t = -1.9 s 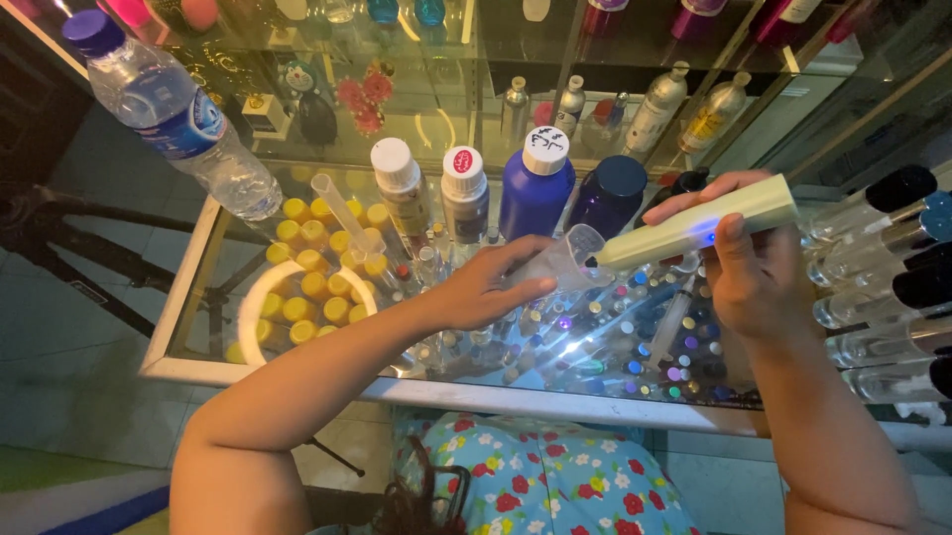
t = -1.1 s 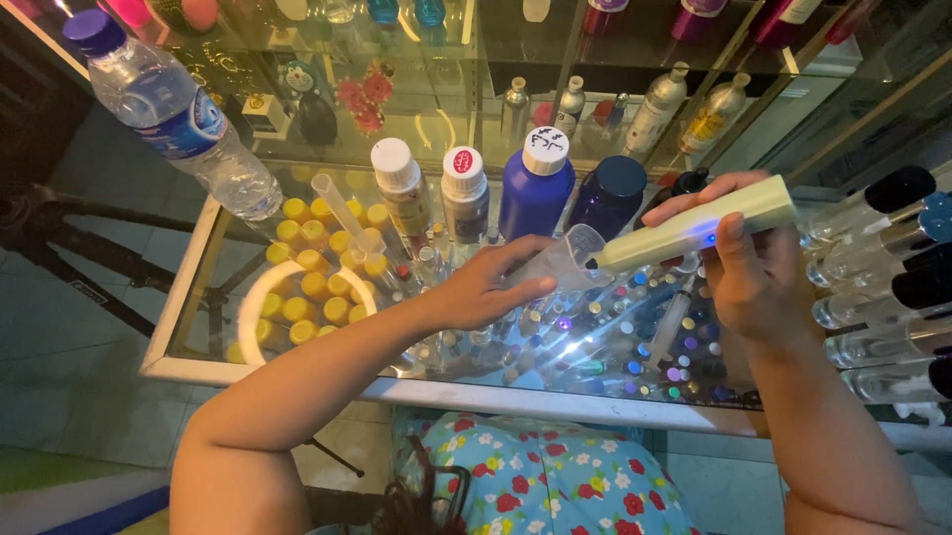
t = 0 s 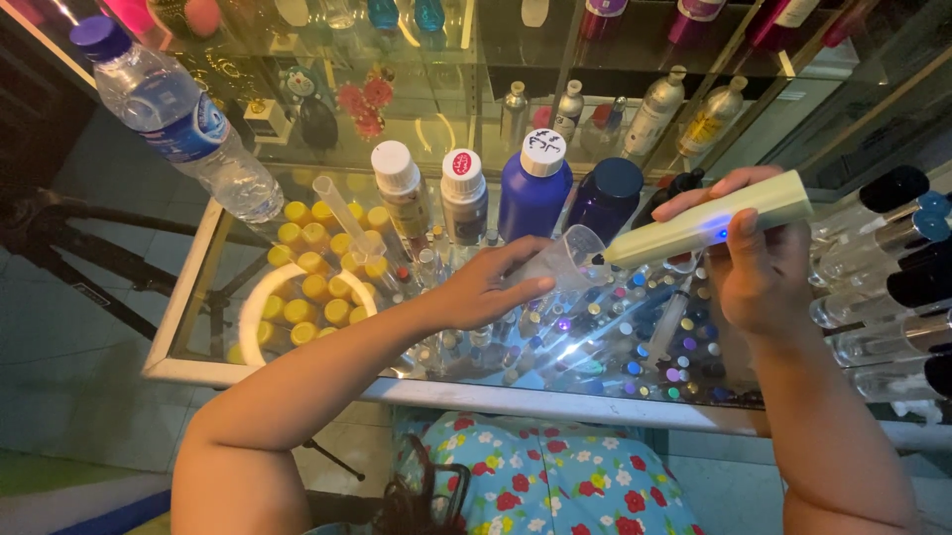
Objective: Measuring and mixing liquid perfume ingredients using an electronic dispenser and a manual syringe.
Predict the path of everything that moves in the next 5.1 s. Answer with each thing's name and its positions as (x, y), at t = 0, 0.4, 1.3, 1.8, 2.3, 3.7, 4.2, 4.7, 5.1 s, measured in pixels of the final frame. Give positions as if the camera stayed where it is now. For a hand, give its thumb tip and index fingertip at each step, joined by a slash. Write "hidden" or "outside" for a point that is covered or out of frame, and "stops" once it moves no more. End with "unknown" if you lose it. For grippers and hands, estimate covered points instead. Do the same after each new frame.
pale green electric mixer: (707, 220) (685, 227) (689, 225) (706, 220) (712, 218) (686, 227) (705, 223) (717, 219) (721, 219)
right hand: (740, 213)/(718, 194) (713, 221)/(697, 201) (717, 220)/(698, 201) (739, 214)/(716, 196) (744, 214)/(722, 194) (714, 222)/(695, 203) (736, 216)/(713, 197) (754, 211)/(729, 191) (759, 211)/(734, 190)

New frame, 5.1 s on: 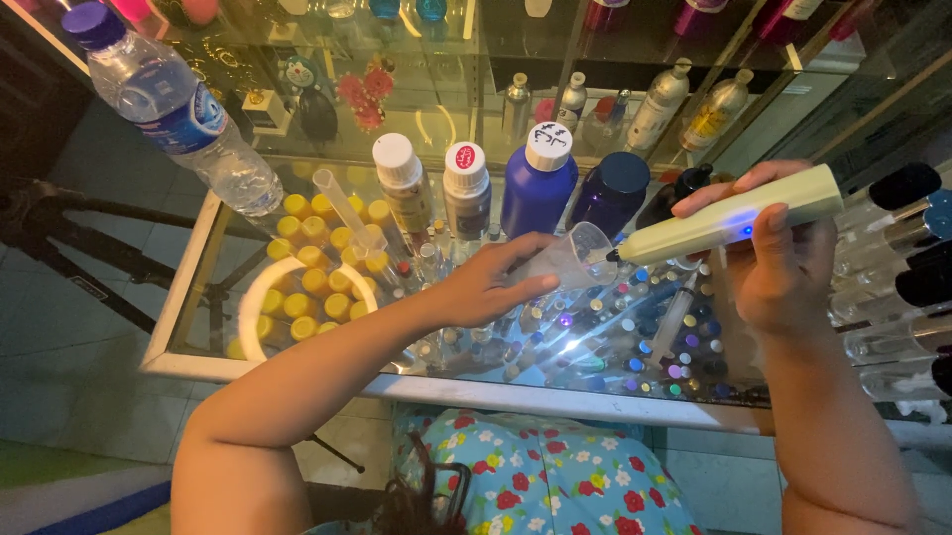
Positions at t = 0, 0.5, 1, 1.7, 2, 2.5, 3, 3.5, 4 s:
pale green electric mixer: (730, 215) (711, 220) (692, 227) (682, 230) (683, 230) (685, 231) stops
right hand: (770, 207)/(743, 186) (745, 214)/(723, 194) (726, 220)/(702, 202) (710, 224)/(694, 205) (715, 225)/(694, 206) stops

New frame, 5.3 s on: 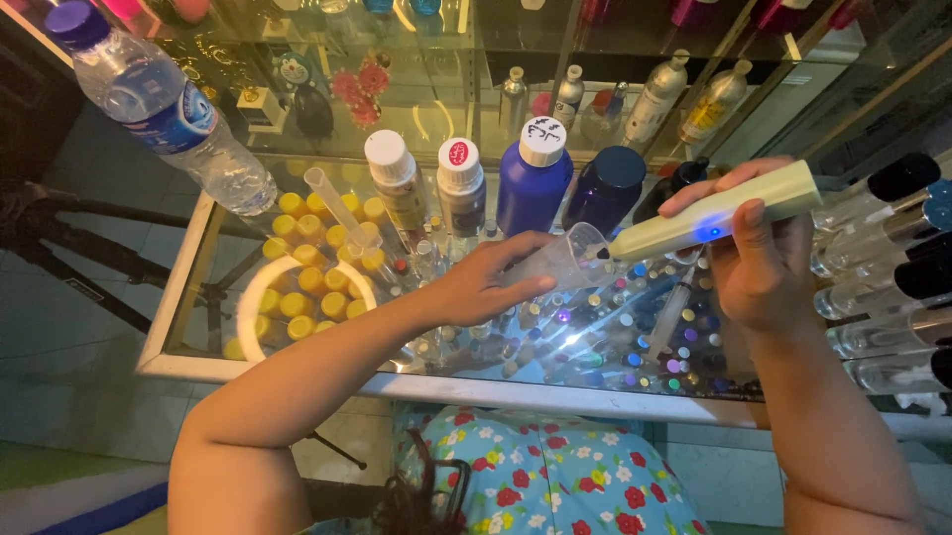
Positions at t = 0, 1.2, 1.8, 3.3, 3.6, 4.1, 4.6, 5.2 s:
pale green electric mixer: (712, 213) (800, 193) (874, 188) (833, 190) (830, 183) (834, 189) (916, 388) (792, 338)
right hand: (746, 201)/(727, 186) (871, 172)/(824, 156) (946, 161)/(880, 143) (911, 149)/(840, 145) (897, 143)/(835, 140) (903, 148)/(846, 140) (887, 406)/outside (759, 337)/(792, 334)

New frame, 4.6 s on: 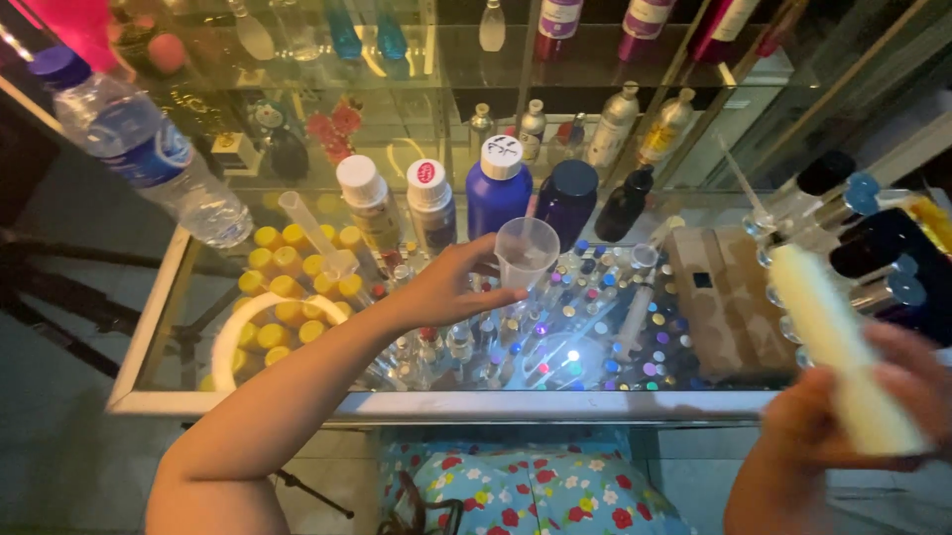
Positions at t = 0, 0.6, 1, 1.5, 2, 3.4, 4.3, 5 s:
pale green electric mixer: (836, 339) (737, 312) (714, 309) (723, 330) stops
clear plastic measuring cup: (525, 254) (525, 256) (524, 256) (528, 253) (527, 261) (544, 258) stops
small black perfume bottle: (620, 213) (620, 213) (620, 213) (620, 213) (617, 231) (581, 281) stops
black bottle cap: (638, 183) (638, 183) (638, 183) (638, 183) (637, 200) (595, 255) stops
left hand: (522, 299)/(534, 254) (522, 299)/(530, 261) (523, 299)/(530, 262) (525, 301)/(531, 264) (532, 323)/(536, 275) (576, 310)/(557, 277) stops
right hand: (830, 372)/(888, 370) (717, 326)/(745, 319) (699, 336)/(721, 314) (667, 247)/(706, 184) (614, 232)/(629, 195) (592, 262)/(582, 246) (591, 264)/(585, 248) (589, 262)/(587, 258)

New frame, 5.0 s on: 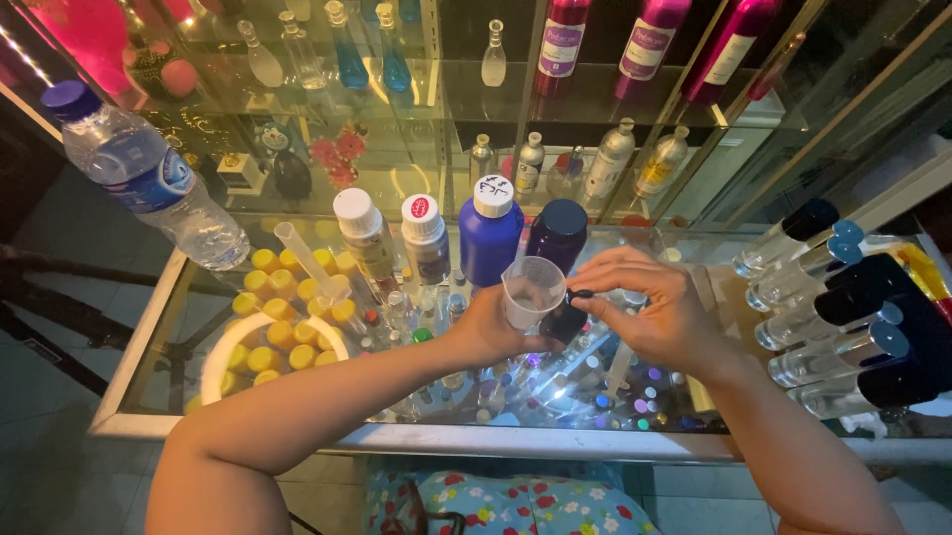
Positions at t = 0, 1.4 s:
black bottle cap: (580, 296) (675, 245)
right hand: (573, 303)/(572, 299) (695, 243)/(692, 233)

